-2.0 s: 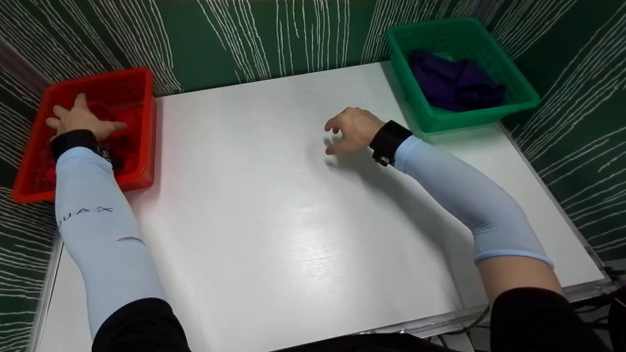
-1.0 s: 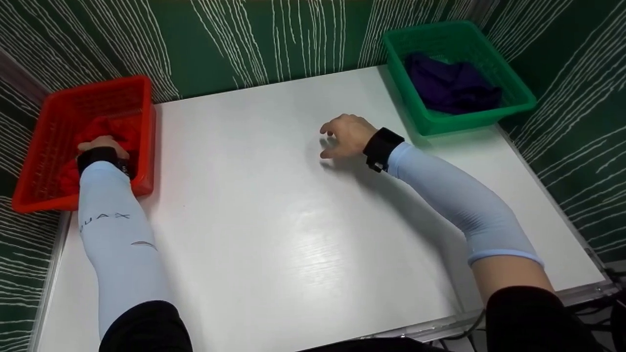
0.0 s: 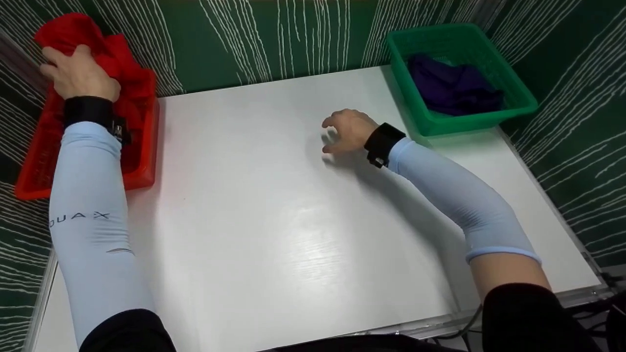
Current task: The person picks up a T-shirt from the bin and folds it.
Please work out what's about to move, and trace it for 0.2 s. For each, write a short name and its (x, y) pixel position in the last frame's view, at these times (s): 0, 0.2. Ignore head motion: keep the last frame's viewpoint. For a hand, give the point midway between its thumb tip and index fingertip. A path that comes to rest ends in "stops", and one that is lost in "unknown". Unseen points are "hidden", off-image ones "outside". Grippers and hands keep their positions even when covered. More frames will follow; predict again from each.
red T-shirt: (110, 73) (132, 54)
left hand: (112, 63) (130, 52)

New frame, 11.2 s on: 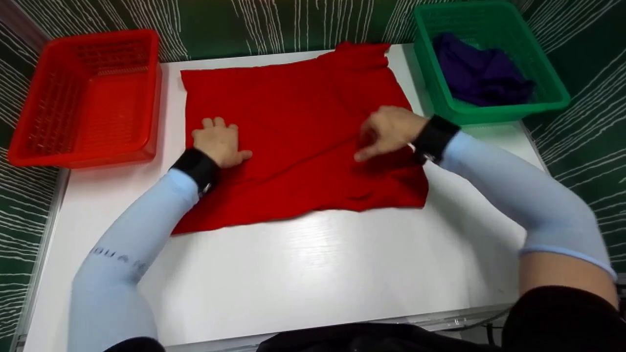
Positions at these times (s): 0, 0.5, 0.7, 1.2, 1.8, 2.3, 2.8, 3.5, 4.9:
red T-shirt: (298, 137) (296, 135) (296, 137) (297, 136) (301, 137) (299, 138) (301, 138) (305, 131) (304, 121)
left hand: (260, 143) (267, 210) (257, 203) (301, 197) (350, 223) (293, 217) (260, 203) (212, 202) (205, 175)
right hand: (373, 149) (419, 199) (417, 197) (413, 119) (393, 82) (394, 190) (417, 207) (444, 168) (432, 151)

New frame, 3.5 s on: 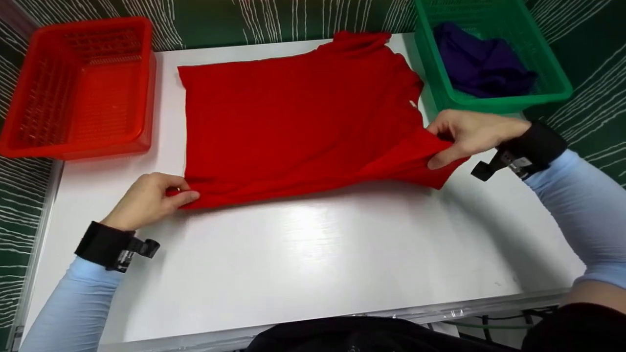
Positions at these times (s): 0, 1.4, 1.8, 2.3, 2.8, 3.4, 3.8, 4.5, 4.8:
left hand: (208, 195) (201, 167) (213, 171) (200, 170) (198, 157) (199, 156) (189, 154) (293, 144) (238, 136)
right hand: (445, 159) (432, 143) (432, 151) (433, 140) (437, 148) (437, 123) (440, 140) (351, 142) (392, 133)

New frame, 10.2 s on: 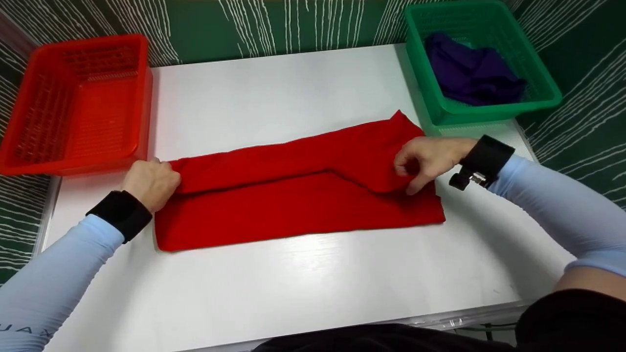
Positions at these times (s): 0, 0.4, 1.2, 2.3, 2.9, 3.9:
left hand: (178, 184) (224, 198) (253, 180) (285, 160) (295, 159) (191, 150)
right hand: (421, 183) (380, 175) (412, 125) (398, 168) (319, 168) (383, 126)

